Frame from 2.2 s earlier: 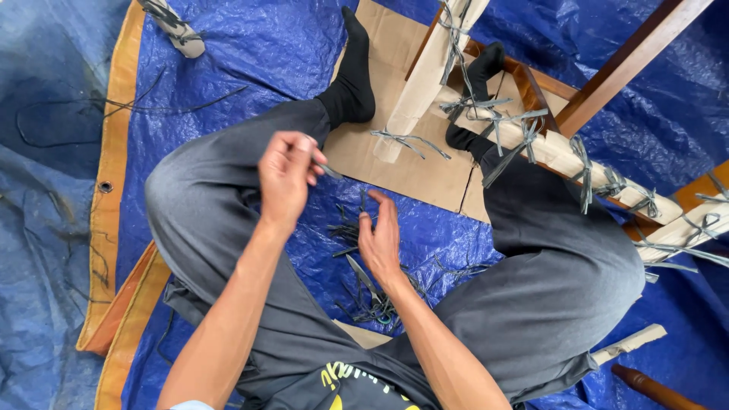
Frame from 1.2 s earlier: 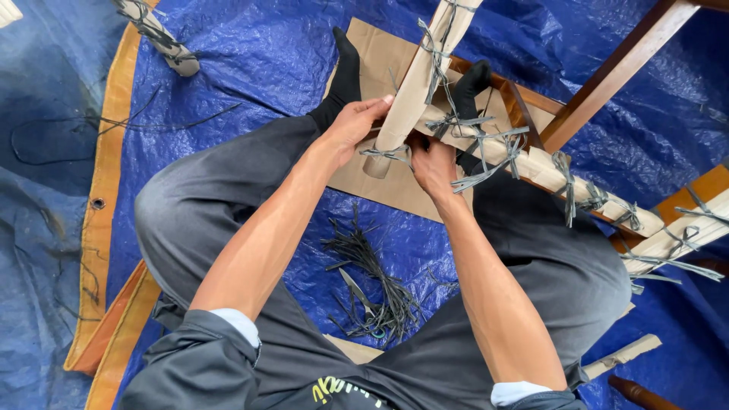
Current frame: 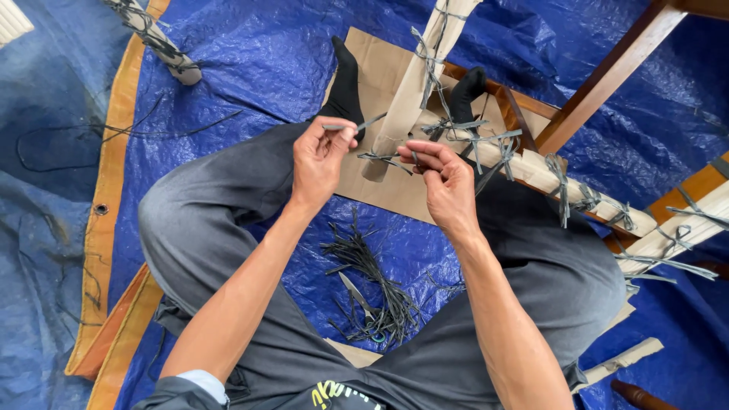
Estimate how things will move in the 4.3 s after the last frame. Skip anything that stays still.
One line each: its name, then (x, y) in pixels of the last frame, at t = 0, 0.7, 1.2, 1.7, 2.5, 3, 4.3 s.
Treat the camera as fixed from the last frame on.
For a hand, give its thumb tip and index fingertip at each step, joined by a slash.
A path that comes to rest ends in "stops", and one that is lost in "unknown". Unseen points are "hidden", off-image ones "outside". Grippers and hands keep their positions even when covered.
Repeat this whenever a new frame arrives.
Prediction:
dark grey plastic tie strip: (378, 118) (388, 152) (393, 144) (393, 139) (389, 131) (393, 132) (402, 135)
left hand: (348, 130)/(351, 126) (385, 164)/(387, 155) (381, 133)/(385, 128) (390, 132)/(391, 147) (359, 116)/(364, 123) (387, 133)/(381, 130) (392, 131)/(396, 122)
right hand: (426, 167)/(411, 143) (392, 142)/(388, 125) (398, 154)/(389, 138) (392, 153)/(399, 145) (409, 140)/(410, 145) (392, 139)/(393, 131) (402, 138)/(410, 135)

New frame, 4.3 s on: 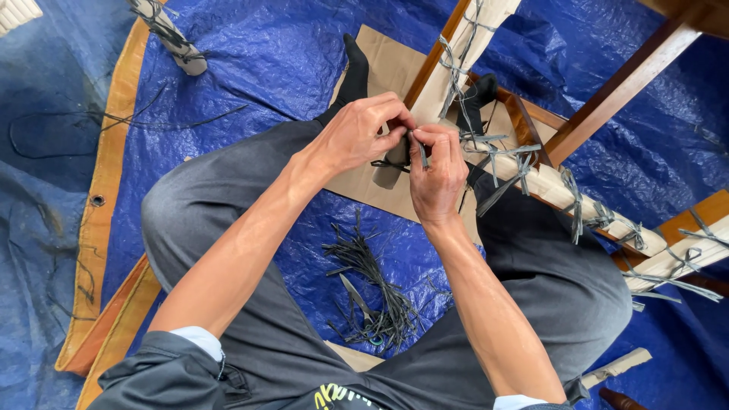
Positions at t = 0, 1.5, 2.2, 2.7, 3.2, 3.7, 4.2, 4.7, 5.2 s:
dark grey plastic tie strip: hidden hidden (357, 195) (319, 133) (361, 195) (488, 182) (471, 89) (459, 84) (427, 72)
bundle of dark grey plastic strips: (374, 278) (367, 254) (367, 248) (367, 264) (375, 270) stops
left hand: (401, 130)/(406, 121) (344, 188)/(340, 189) (355, 191)/(351, 189) (297, 130)/(297, 132) (356, 181)/(355, 182) (359, 119)/(361, 126) (424, 71)/(432, 86) (412, 61)/(424, 62) (395, 54)/(402, 52)
right hand: (410, 137)/(420, 135) (360, 248)/(373, 236) (361, 238)/(370, 234) (367, 271)/(373, 266) (367, 210)/(369, 190) (516, 156)/(495, 167) (508, 91)/(502, 93) (504, 91)/(498, 85) (509, 129)/(472, 111)

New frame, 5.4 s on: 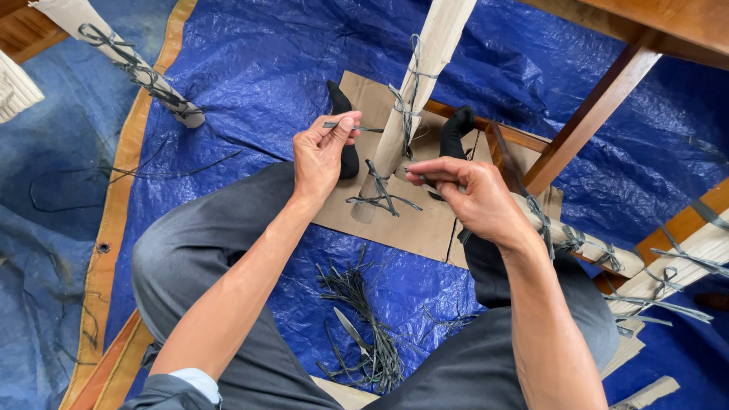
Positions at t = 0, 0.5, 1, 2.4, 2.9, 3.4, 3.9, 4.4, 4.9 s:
dark grey plastic tie strip: (378, 131) (371, 150) (380, 164) (386, 160) (383, 158) (381, 155) (366, 150) (382, 163) (377, 151)
left hand: (350, 120)/(358, 114) (356, 163)/(351, 154) (376, 163)/(364, 158) (366, 128)/(370, 131) (380, 164)/(385, 151) (381, 164)/(382, 150) (358, 151)/(359, 141) (376, 168)/(372, 159) (366, 155)/(370, 144)
right hand: (442, 186)/(412, 168) (390, 161)/(388, 151) (374, 167)/(373, 157) (403, 180)/(406, 181) (386, 161)/(391, 156) (386, 159)/(389, 147) (382, 161)/(382, 153) (381, 165)/(376, 151) (384, 154)/(383, 149)

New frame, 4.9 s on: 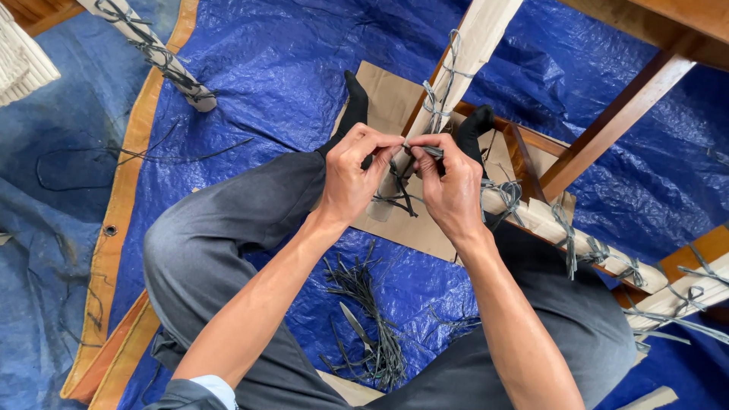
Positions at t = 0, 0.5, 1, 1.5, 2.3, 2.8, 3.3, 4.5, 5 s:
dark grey plastic tie strip: (408, 146) (413, 148) (408, 150) (404, 148) (410, 149) (429, 147) stops
bundle of dark grey plastic strips: (370, 306) (370, 306) (370, 306) (370, 306) (370, 306) (370, 306) (370, 306) (374, 283) (374, 280)
left hand: (395, 148)/(400, 138) (407, 154)/(406, 144) (402, 154)/(403, 144) (403, 159)/(400, 152) (402, 160)/(396, 154) (377, 168)/(370, 159) (351, 233)/(349, 229) (337, 209)/(334, 211) (353, 219)/(348, 224)
right hand: (414, 149)/(413, 144) (420, 148)/(428, 141) (411, 158)/(416, 149) (415, 155)/(417, 151) (411, 138)/(425, 141) (466, 184)/(484, 175) (374, 300)/(396, 280) (369, 264)/(380, 263) (368, 266)/(379, 264)

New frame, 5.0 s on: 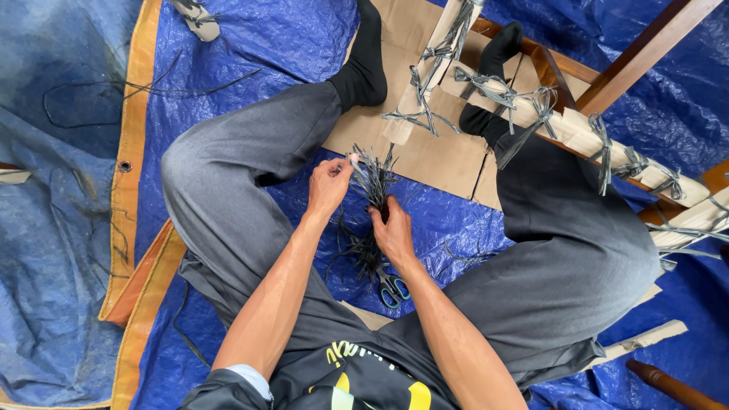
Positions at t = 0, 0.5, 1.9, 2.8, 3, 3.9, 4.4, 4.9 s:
dark grey plastic tie strip: hidden hidden (356, 168) (309, 160) (309, 157) (465, 197) outside outside
bundle of dark grey plastic strips: (377, 214) (378, 215) (376, 218) (386, 240) (384, 235) stops
left hand: (354, 159)/(350, 167) (354, 164)/(360, 161) (344, 146)/(341, 145) (248, 113)/(251, 111) (261, 116)/(266, 114) (331, 150)/(335, 152) outside outside
right hand: (371, 207)/(383, 205) (370, 207)/(381, 205) (372, 211)/(378, 210) (388, 244)/(398, 238) (386, 233)/(398, 220) (486, 202)/(481, 192) outside outside

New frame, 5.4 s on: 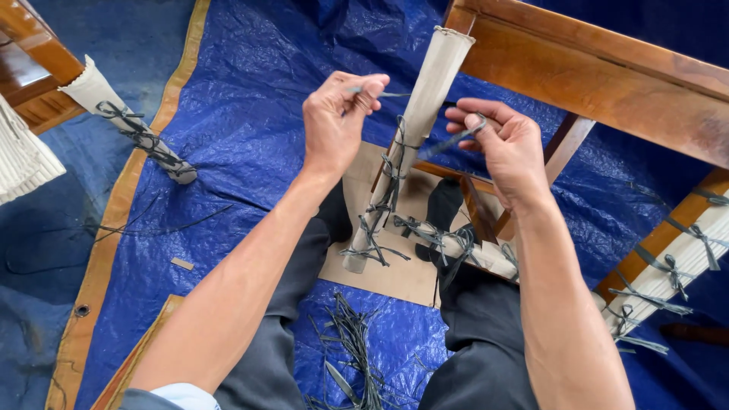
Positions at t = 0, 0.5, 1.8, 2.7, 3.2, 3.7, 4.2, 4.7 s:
dark grey plastic tie strip: (408, 98) (432, 109) (420, 102) (415, 96) (435, 100) (419, 84) (424, 100) (405, 100)
left hand: (378, 82)/(385, 74) (413, 124)/(418, 106) (414, 94)/(419, 102) (388, 59)/(392, 58) (431, 105)/(432, 89) (428, 88)/(425, 82) (405, 95)/(402, 93) (415, 105)/(404, 101)
right hand: (467, 115)/(457, 102) (433, 89)/(442, 79) (420, 112)/(429, 108) (433, 127)/(437, 133) (457, 90)/(458, 100) (421, 99)/(429, 97) (434, 99)/(437, 98) (415, 105)/(413, 95)

